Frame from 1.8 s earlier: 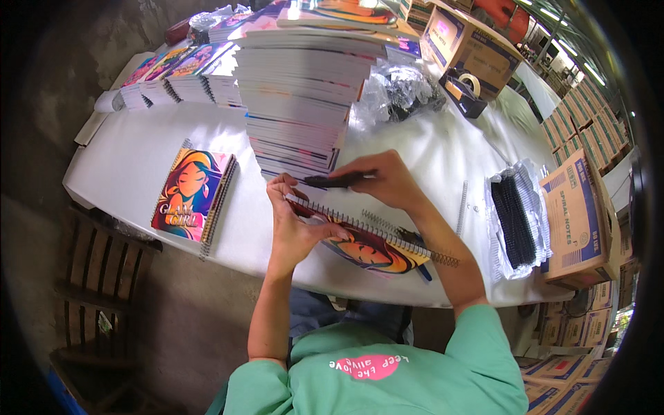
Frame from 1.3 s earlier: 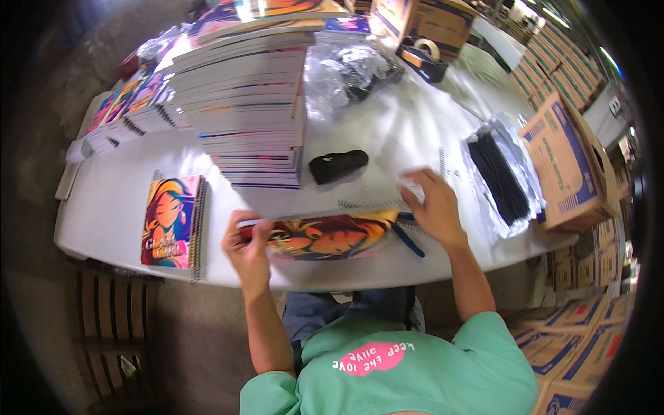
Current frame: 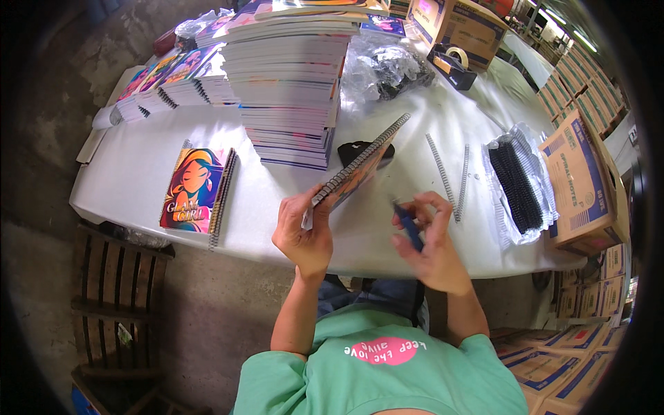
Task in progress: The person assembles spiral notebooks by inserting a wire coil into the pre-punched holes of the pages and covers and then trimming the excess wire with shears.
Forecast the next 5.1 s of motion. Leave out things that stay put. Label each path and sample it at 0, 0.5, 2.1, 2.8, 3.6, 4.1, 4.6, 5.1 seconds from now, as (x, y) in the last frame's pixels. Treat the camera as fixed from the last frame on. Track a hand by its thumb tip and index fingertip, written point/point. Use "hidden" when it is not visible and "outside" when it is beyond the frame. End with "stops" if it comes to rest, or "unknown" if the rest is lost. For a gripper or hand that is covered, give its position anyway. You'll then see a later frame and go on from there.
colorful Glam Girl notebook: (358, 171) (362, 170) (200, 190) (194, 191) stops
colorful Glam Girl notebook: (310, 2) (310, 2) (310, 2) (310, 2) outside (354, 221) (317, 225) (307, 212)
blue-handled wire cutters: (407, 222) (378, 234) (398, 226) stops
black wire spiral coil: (441, 174) (441, 174) (441, 174) (441, 174) (441, 174) (441, 174) (444, 180) (416, 211)
left hand: (326, 196)/(314, 188) (337, 208)/(334, 196) (162, 210)/(158, 208) (181, 126)/(147, 108) (300, 27)/(278, 14) (369, 209)/(367, 181) (370, 234)/(359, 218) (380, 216)/(364, 197)
right hand: (398, 240)/(406, 199) (376, 250)/(376, 214) (220, 169)/(246, 137) outside outside (384, 223)/(365, 196) (429, 142)/(432, 127) (403, 211)/(392, 197)

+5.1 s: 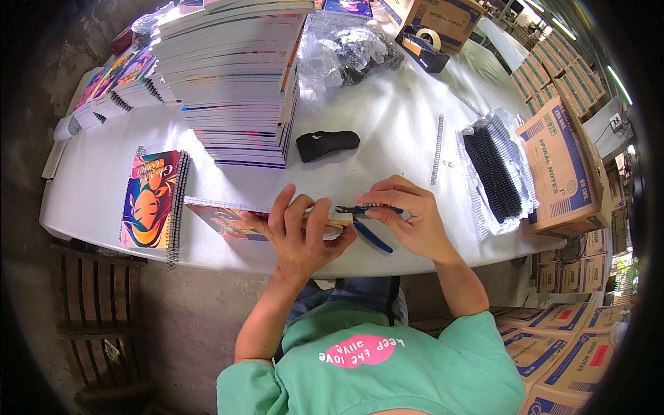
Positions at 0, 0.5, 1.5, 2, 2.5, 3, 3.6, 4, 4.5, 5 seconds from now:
colorful Glam Girl notebook: (265, 220) (259, 220) (261, 222) (243, 218) (257, 226) (253, 225) (244, 227) (264, 232) (275, 230) (290, 223)
black coil-rolling pad: (327, 144) (327, 144) (327, 144) (327, 144) (323, 140) (390, 212) (329, 204) (341, 208) (295, 196) (284, 172)
black wire spiral coil: (386, 210) (368, 203) (385, 220) (393, 226) (392, 245) (390, 237) (379, 230) (365, 229) (354, 219) (350, 207)
left hand: (346, 217)/(327, 199) (351, 217)/(332, 200) (339, 218)/(312, 215) (333, 227)/(306, 217) (337, 235)/(307, 220) (345, 236)/(307, 228) (344, 240)/(290, 199) (300, 236)/(247, 221) (309, 231)/(256, 213) (292, 213)/(237, 193)
right hand: (371, 213)/(359, 199) (352, 204)/(342, 204) (363, 208)/(348, 203) (349, 212)/(332, 200) (346, 150)/(330, 139) (412, 207)/(389, 200) (346, 197)/(334, 191) (334, 209)/(316, 200) (331, 184)/(312, 178) (314, 176)/(297, 161)

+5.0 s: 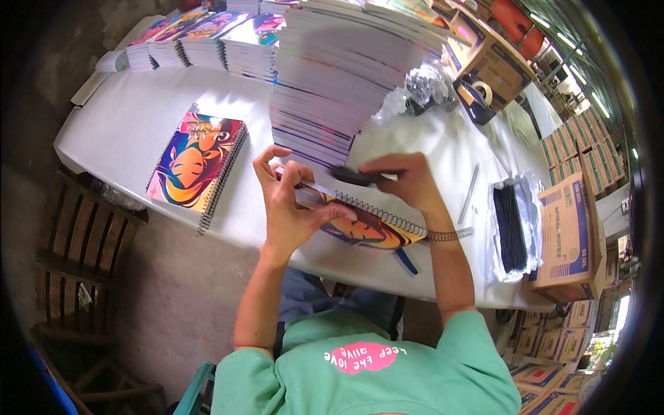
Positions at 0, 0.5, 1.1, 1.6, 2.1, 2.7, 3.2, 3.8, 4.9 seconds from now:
colorful Glam Girl notebook: (355, 223) (355, 224) (355, 228) (353, 221) (364, 192) (371, 200) (320, 214) (194, 161) (193, 154)
colorful Glam Girl notebook: hidden (389, 5) (389, 5) (389, 5) (389, 5) (389, 5) (389, 5) (389, 5) (461, 13)
black coil-rolling pad: (358, 175) (384, 188) (332, 164) (400, 176) stops
blue-handled wire cutters: (403, 255) (403, 255) (403, 255) (403, 255) (421, 269) (395, 278) (411, 244) (417, 247) (417, 247)
black wire spiral coil: (403, 224) (398, 224) (377, 220) (370, 207) (384, 186) (390, 193) (320, 176) (170, 147) hidden
left hand: (351, 215)/(309, 181) (352, 213)/(288, 161) (351, 218)/(293, 168) (310, 188)/(299, 173) (355, 228)/(344, 228) (360, 234)/(362, 237) (225, 220)/(225, 213) (148, 185)/(144, 184) (373, 33)/outside
right hand: (376, 188)/(366, 170) (369, 190)/(356, 171) (349, 188)/(329, 165) (416, 205)/(422, 176) (404, 282)/(412, 250) (383, 293)/(384, 262) (401, 248)/(411, 227) (230, 126)/(231, 103) (500, 27)/(495, 24)

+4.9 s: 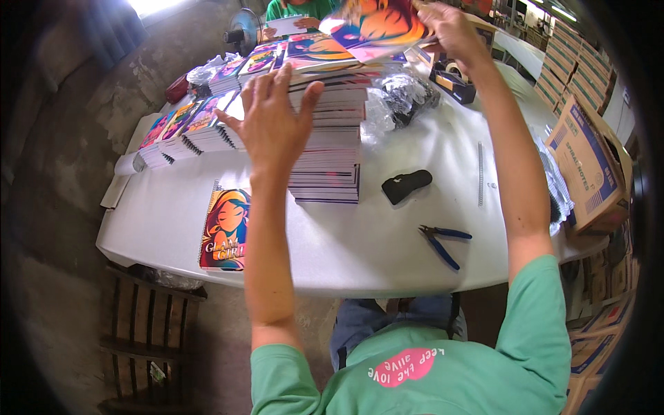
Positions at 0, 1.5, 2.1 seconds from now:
colorful Glam Girl notebook: (379, 25) (350, 234) (348, 230)
black wire spiral coil: (480, 174) (445, 217) (461, 212)
left hand: (320, 87)/(284, 70) (417, 233)/(405, 224) (422, 232)/(409, 220)
right hand: (417, 13)/(414, 11) (440, 224)/(430, 213) (430, 236)/(433, 230)

